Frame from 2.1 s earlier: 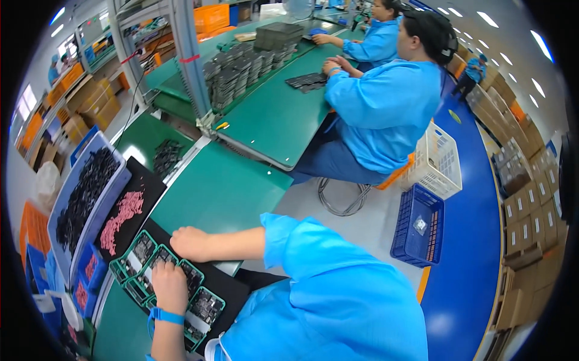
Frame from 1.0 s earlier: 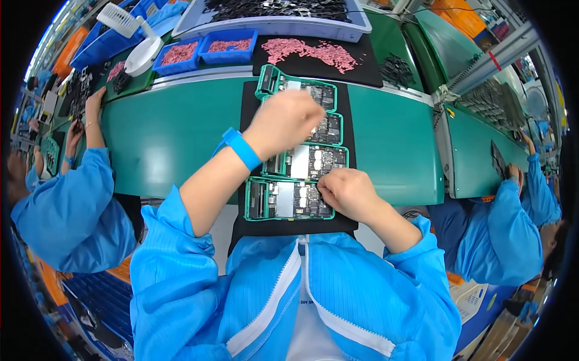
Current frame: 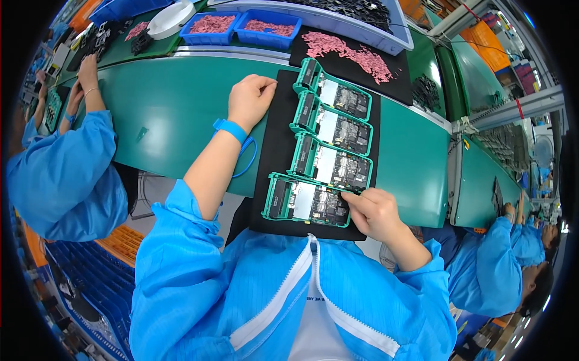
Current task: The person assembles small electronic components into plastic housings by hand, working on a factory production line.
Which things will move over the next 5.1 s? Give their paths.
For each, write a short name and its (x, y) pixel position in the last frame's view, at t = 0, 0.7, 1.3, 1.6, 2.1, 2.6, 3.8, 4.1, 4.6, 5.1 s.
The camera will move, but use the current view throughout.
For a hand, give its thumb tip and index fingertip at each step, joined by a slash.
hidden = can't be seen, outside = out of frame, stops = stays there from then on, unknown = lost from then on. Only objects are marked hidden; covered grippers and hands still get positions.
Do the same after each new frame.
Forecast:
black tray with four green housings: (326, 152) (326, 152) (322, 153) (389, 169) (441, 182) (453, 178) stops
left hand: (272, 84)/(272, 83) (280, 84)/(280, 86) (274, 90)/(274, 90) (263, 89)/(262, 90) (267, 89)/(266, 87) (301, 97)/(299, 94) (316, 100)/(313, 100) (358, 81)/(358, 79) (348, 101)/(359, 82) (354, 83)/(349, 81)
right hand: (352, 207)/(346, 196) (385, 115)/(388, 110) (376, 121)/(377, 109) (436, 177)/(442, 174) (465, 207)/(468, 212) (469, 179)/(481, 187) (407, 94)/(410, 95) (379, 89)/(380, 88) (377, 87)/(377, 85) (364, 87)/(366, 88)

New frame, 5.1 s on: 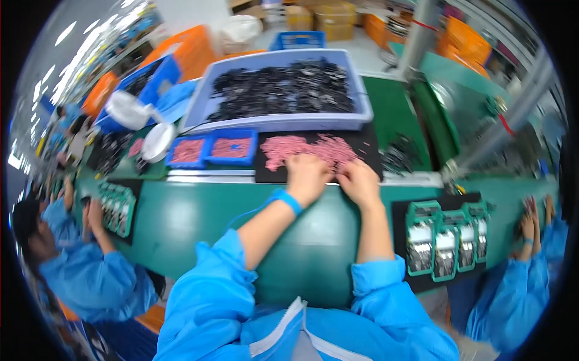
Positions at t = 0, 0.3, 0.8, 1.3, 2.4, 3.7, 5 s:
left hand: (331, 174)/(327, 173) (338, 171)/(336, 168) (330, 173)/(327, 168) (331, 174)/(328, 170) (261, 252)/(258, 251) (269, 259)/(267, 258) (255, 257)/(253, 257)
right hand: (343, 175)/(345, 175) (349, 174)/(353, 174) (350, 172)/(352, 172) (353, 170)/(356, 171) (346, 189)/(348, 188) (329, 201)/(334, 196) (332, 203)/(337, 198)

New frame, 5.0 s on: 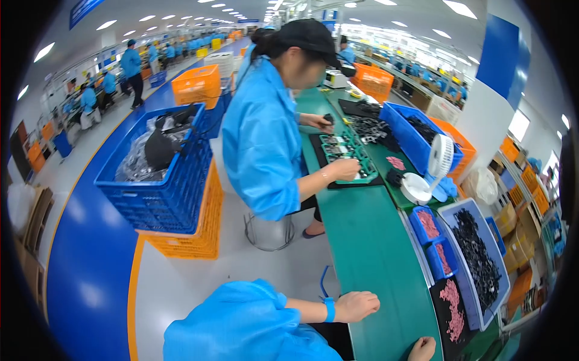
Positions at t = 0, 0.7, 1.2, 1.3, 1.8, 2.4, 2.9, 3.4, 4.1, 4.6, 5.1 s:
black tray with four green housings: (346, 159) (346, 159) (346, 159) (346, 159) (346, 159) (346, 159) (366, 251) (377, 313) (392, 339) stops
left hand: (374, 310)/(372, 308) (364, 306)/(362, 307) (364, 305)/(363, 306) (364, 305)/(363, 305) (363, 307)/(361, 307) (360, 194)/(358, 193) (365, 202)/(364, 202) (324, 273)/(324, 275) (317, 353)/(315, 354) (414, 314)/(418, 311) (416, 338)/(415, 337)
right hand: (421, 338)/(423, 339) (413, 337)/(414, 338) (414, 336)/(414, 337) (414, 336)/(414, 337) (412, 337)/(412, 338) (423, 339)/(423, 341) (399, 314)/(396, 315) (424, 336)/(421, 336) (436, 334)/(436, 334) (433, 336)/(434, 336) (426, 342)/(431, 335)

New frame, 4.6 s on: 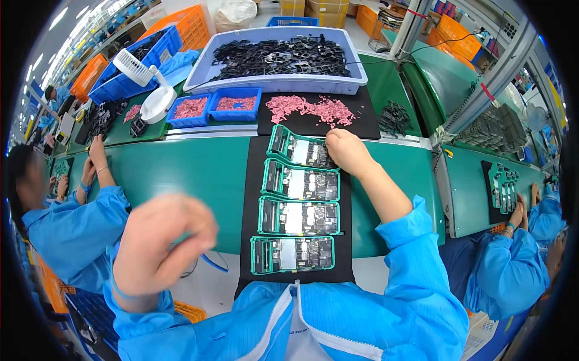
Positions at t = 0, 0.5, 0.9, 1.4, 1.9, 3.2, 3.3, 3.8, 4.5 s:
left hand: (214, 241)/(209, 240) (318, 172)/(316, 171) (320, 175)/(316, 173) (313, 185)/(313, 183) (295, 119)/(290, 117) (318, 136)/(315, 134) (318, 156)/(317, 154) (318, 202)/(316, 200) (313, 206)/(313, 205)
right hand: (332, 146)/(333, 145) (334, 157)/(328, 149) (333, 156)/(327, 147) (338, 133)/(336, 130) (330, 130)/(330, 126) (353, 158)/(354, 158) (351, 179)/(351, 179) (350, 193)/(347, 190) (346, 196)/(347, 196)

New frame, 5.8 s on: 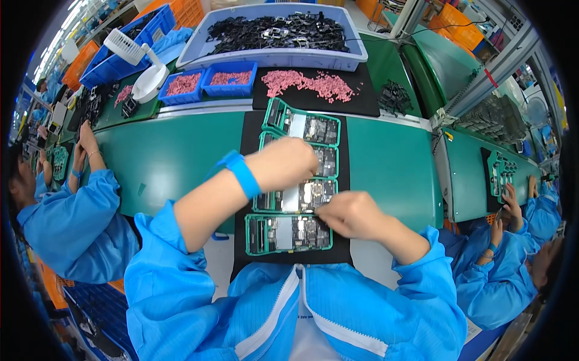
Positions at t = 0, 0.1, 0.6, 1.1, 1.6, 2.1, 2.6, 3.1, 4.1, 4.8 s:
left hand: (305, 172)/(303, 169) (296, 133)/(296, 133) (289, 90)/(290, 88) (299, 93)/(298, 90) (318, 118)/(316, 115) (317, 136)/(314, 134) (320, 134)/(318, 133) (317, 136)/(318, 135) (312, 141)/(321, 136) (307, 134)/(319, 129)
right hand: (329, 216)/(326, 209) (337, 171)/(337, 170) (306, 92)/(305, 89) (335, 108)/(338, 107) (350, 164)/(352, 163) (346, 162)/(348, 160) (346, 160)/(348, 159) unknown

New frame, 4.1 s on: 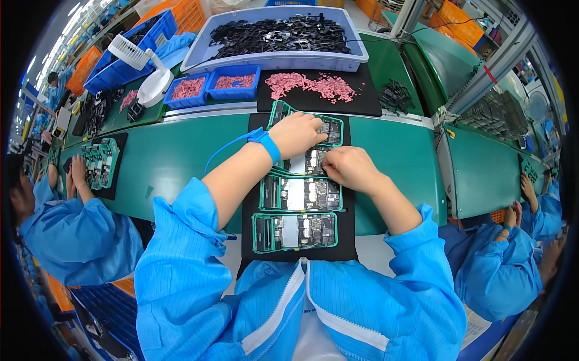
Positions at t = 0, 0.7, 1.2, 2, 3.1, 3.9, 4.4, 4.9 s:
black tray with four green housings: (299, 183) (299, 183) (302, 183) (437, 180) (499, 180) stops
left hand: (315, 141)/(323, 136) (310, 134)/(321, 130) (241, 135)/(241, 128) (240, 138)/(240, 135) (314, 109)/(310, 107) (292, 165)/(291, 165) (296, 192)/(296, 192) (325, 244)/(323, 244)
right hand: (329, 168)/(332, 166) (351, 163)/(335, 153) (329, 135)/(347, 129) (477, 193)/(482, 196) (346, 113)/(349, 109) (343, 124)/(346, 122) (347, 152)/(350, 152) (350, 149)/(352, 149)

